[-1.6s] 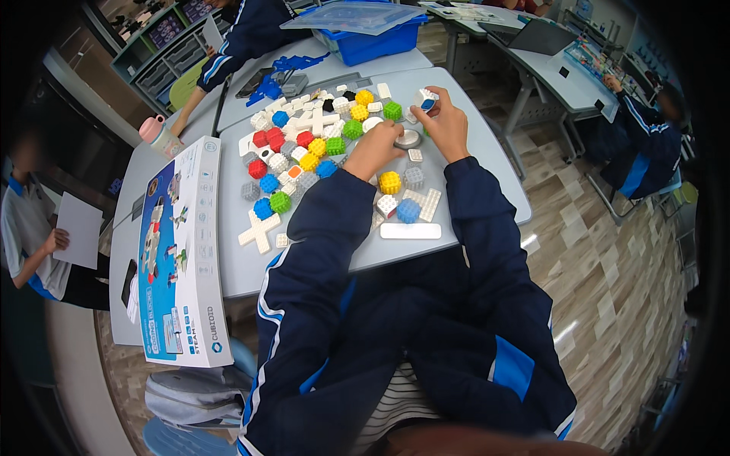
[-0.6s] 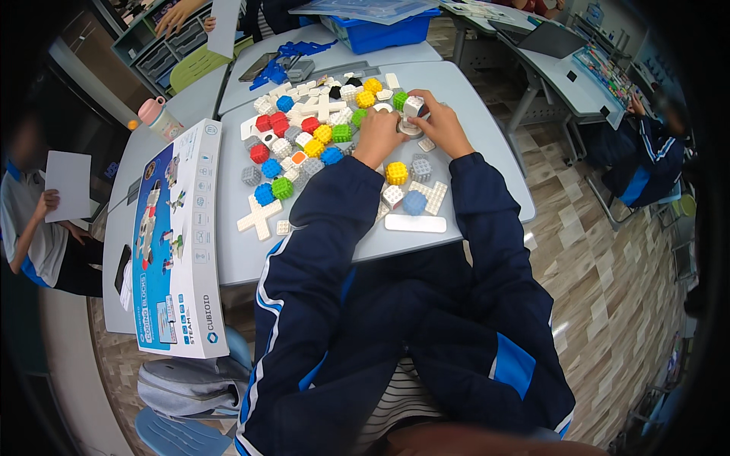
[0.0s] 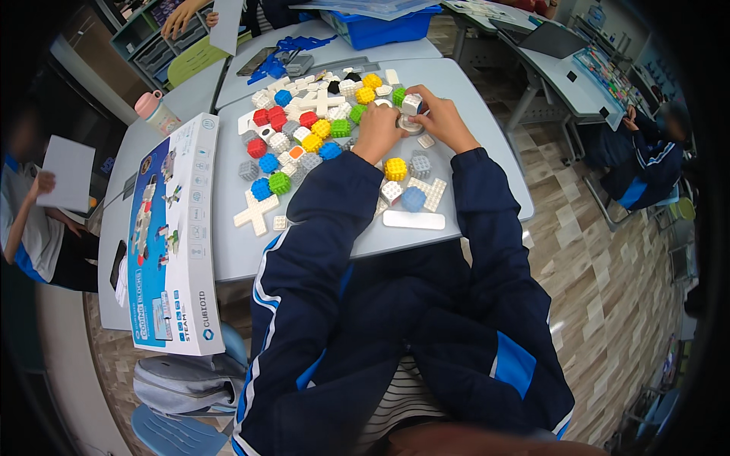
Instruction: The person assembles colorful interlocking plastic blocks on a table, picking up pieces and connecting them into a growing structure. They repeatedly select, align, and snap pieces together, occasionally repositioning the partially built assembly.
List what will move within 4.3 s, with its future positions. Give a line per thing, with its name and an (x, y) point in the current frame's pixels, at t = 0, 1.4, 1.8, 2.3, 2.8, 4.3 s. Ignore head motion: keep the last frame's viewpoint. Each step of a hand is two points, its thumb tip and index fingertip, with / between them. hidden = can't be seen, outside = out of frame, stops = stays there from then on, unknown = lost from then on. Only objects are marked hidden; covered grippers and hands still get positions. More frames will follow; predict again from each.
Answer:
white cube with blue face: (412, 105) (418, 103) (418, 106) (425, 104) (427, 101) (424, 107)
gray and white wheel: (409, 123) (413, 123) (415, 125) (416, 127) hidden (398, 112)
left hand: (406, 135)/(397, 120) (413, 128)/(406, 111) (414, 129)/(405, 115) (413, 129)/(406, 118) (409, 118)/(407, 101) (409, 124)/(403, 101)
right hand: (410, 118)/(409, 93) (408, 114)/(420, 98) (406, 111)/(423, 100) (409, 105)/(430, 96) (426, 90)/(431, 95) (420, 110)/(416, 99)

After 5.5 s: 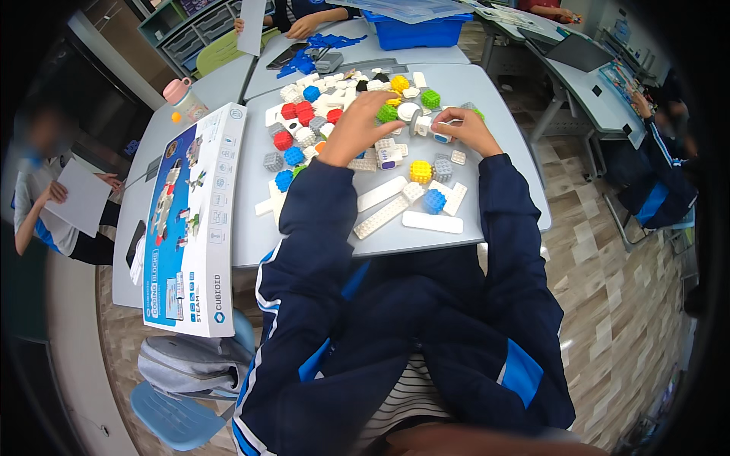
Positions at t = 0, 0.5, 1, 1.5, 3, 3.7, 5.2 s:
long white studded plate: (382, 217) (382, 217) (382, 217) (382, 217) (372, 216) (369, 213) (382, 202)
blue studded block: (355, 147) (355, 147) (355, 147) (359, 148) (395, 202) (395, 202) (402, 194)
blue studded block: (294, 156) (294, 156) (294, 156) (294, 156) (294, 156) (294, 156) (361, 203)
left hand: (400, 125)/(393, 98) (330, 179)/(314, 163) (330, 153)/(314, 140) (336, 162)/(325, 140) (365, 230)/(356, 215) (360, 228)/(353, 211) (369, 213)/(364, 191)
right hand: (432, 127)/(435, 124) (443, 114)/(446, 111) (437, 108)/(437, 102) (368, 156)/(358, 138) (407, 211)/(393, 191) (404, 207)/(394, 192) (413, 204)/(402, 180)

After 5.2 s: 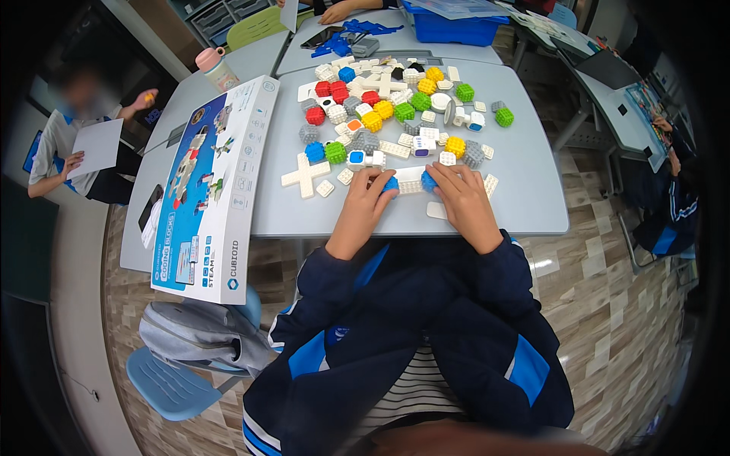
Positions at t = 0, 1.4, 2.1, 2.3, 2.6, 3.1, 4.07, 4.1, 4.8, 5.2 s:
blue studded block: (389, 185) (386, 184) (381, 197) stops
green studded block: (335, 153) (335, 153) (335, 153) (335, 153) (335, 153) (335, 153) (336, 150) (336, 150) (391, 176) (356, 187)
smooth white strip: (439, 211) (439, 211) (439, 211) (439, 211) (439, 211) (439, 211) (439, 211) (443, 215) (457, 199) (436, 181)
left hand: (395, 195)/(392, 174) (395, 194)/(391, 174) (384, 156)/(375, 130) (404, 146)/(388, 120) (396, 147)/(380, 118) (385, 146)/(379, 124) (342, 154)/(332, 136) (342, 155)/(333, 137) (395, 188)/(382, 158) (364, 197)/(351, 174)
right hand: (439, 192)/(431, 167) (436, 189)/(429, 167) (396, 152)/(390, 114) (414, 140)/(415, 99) (414, 135)/(410, 93) (416, 135)/(412, 111) (444, 207)/(450, 185) (445, 211)/(451, 188) (453, 204)/(460, 190) (432, 193)/(438, 173)

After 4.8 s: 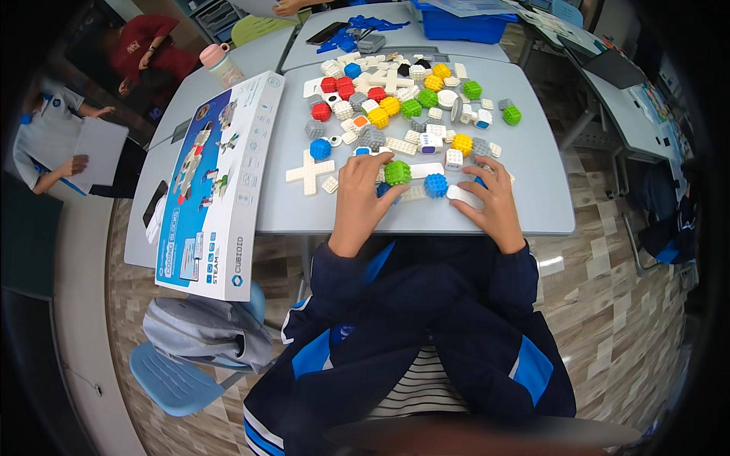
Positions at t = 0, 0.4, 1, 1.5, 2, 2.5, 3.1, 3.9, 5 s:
green studded block: (397, 173) (362, 184) (351, 193) (337, 185) stops
white cross-shaped plate: (309, 171) (309, 171) (309, 171) (309, 171) (311, 164) (401, 186) (405, 179) (409, 181) (413, 173)
smooth white strip: (463, 197) (443, 180) (432, 158) (459, 207) stops
left hand: (401, 185)/(388, 155) (370, 194)/(356, 171) (362, 204)/(351, 176) (332, 204)/(316, 182) (309, 183)/(295, 179) (374, 199)/(373, 182) (385, 198)/(382, 180) (390, 207)/(386, 175) (340, 197)/(326, 172)
right hand: (459, 202)/(466, 188) (439, 191)/(445, 171) (442, 165)/(440, 149) (501, 180)/(505, 166) (519, 180)/(518, 173) (472, 188)/(470, 172) (436, 187)/(434, 168) (438, 198)/(437, 172) (439, 194)/(441, 167)

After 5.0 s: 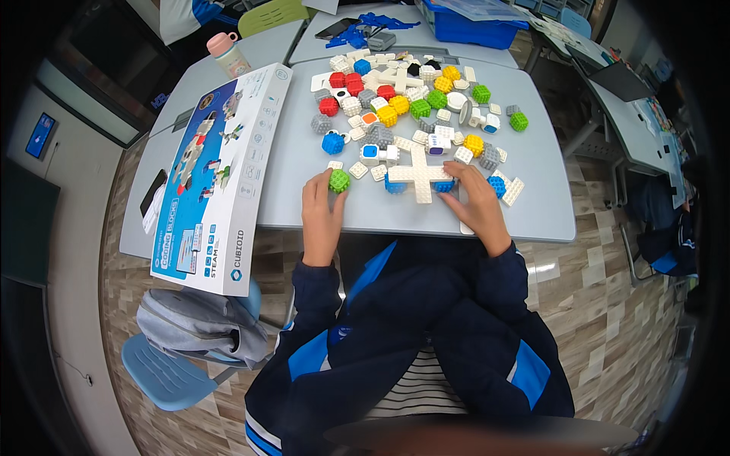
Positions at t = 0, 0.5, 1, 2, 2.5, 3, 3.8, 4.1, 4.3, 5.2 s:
blue studded block: (444, 182) (443, 185) (432, 193) (411, 209) (383, 217) (358, 217) (355, 214) (360, 215) (363, 213) (350, 214)
blue studded block: (395, 184) (396, 186) (397, 189) hidden hidden hidden (351, 170) (354, 170) stops
green studded block: (339, 180) (411, 197) (450, 169) (432, 178) (449, 174) (453, 177) (462, 183) stops
white cross-shaped plate: (420, 173) (419, 173) (418, 174) (398, 183) (375, 190) (354, 189) (347, 186) stops
smooth white strip: hidden hidden hidden hidden (426, 174) (413, 173) (454, 159) stops
short white studded plate: (408, 145) (408, 145) (408, 145) (408, 145) (408, 145) (408, 145) (408, 145) (408, 145) (406, 148) (392, 193)
left hand: (344, 193)/(331, 168) (406, 215)/(394, 182) (414, 203)/(401, 169) (401, 195)/(392, 165) (367, 187)/(378, 175) (348, 183)/(356, 178) (323, 201)/(315, 185) (329, 204)/(324, 186) (330, 203)/(326, 187) (324, 196)/(323, 180)
right hand: (444, 195)/(448, 169) (446, 203)/(448, 176) (456, 179)/(457, 159) (431, 189)/(436, 171) (440, 181)/(441, 162) (425, 179)/(418, 168) (422, 161)/(421, 152) (422, 177)/(423, 167) (424, 179)/(425, 168) (397, 199)/(397, 185)

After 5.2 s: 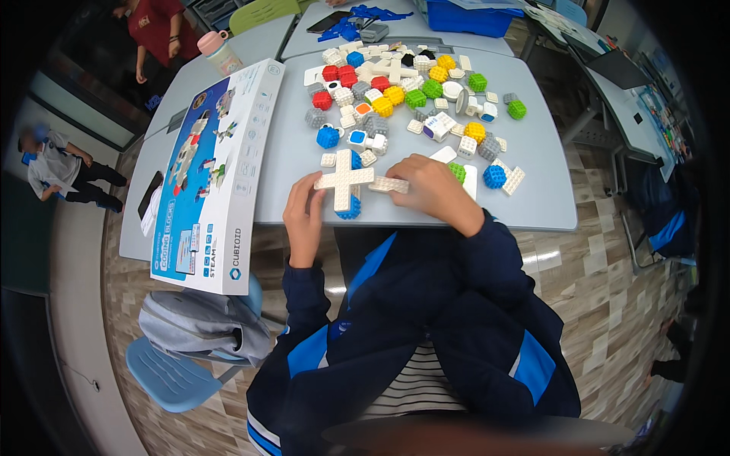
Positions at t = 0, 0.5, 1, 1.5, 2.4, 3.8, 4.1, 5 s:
blue studded block: (354, 161) (356, 162) (352, 162) (337, 160) stops
short white studded plate: (389, 185) (376, 185) (390, 168) (388, 163) (398, 170) (396, 172) (398, 172) (416, 163)
left hand: (321, 190)/(318, 174) (323, 189)/(321, 172) (322, 193)/(317, 177) (310, 191)/(302, 174) (332, 137)/(325, 118) (317, 76)/(309, 73) (313, 87)/(312, 85) (300, 111)/(308, 89)
right hand: (395, 191)/(394, 177) (377, 196)/(378, 183) (395, 176)/(394, 161) (393, 171)/(392, 156) (403, 178)/(400, 162) (404, 183)/(400, 164) (405, 183)/(401, 165) (419, 171)/(417, 156)

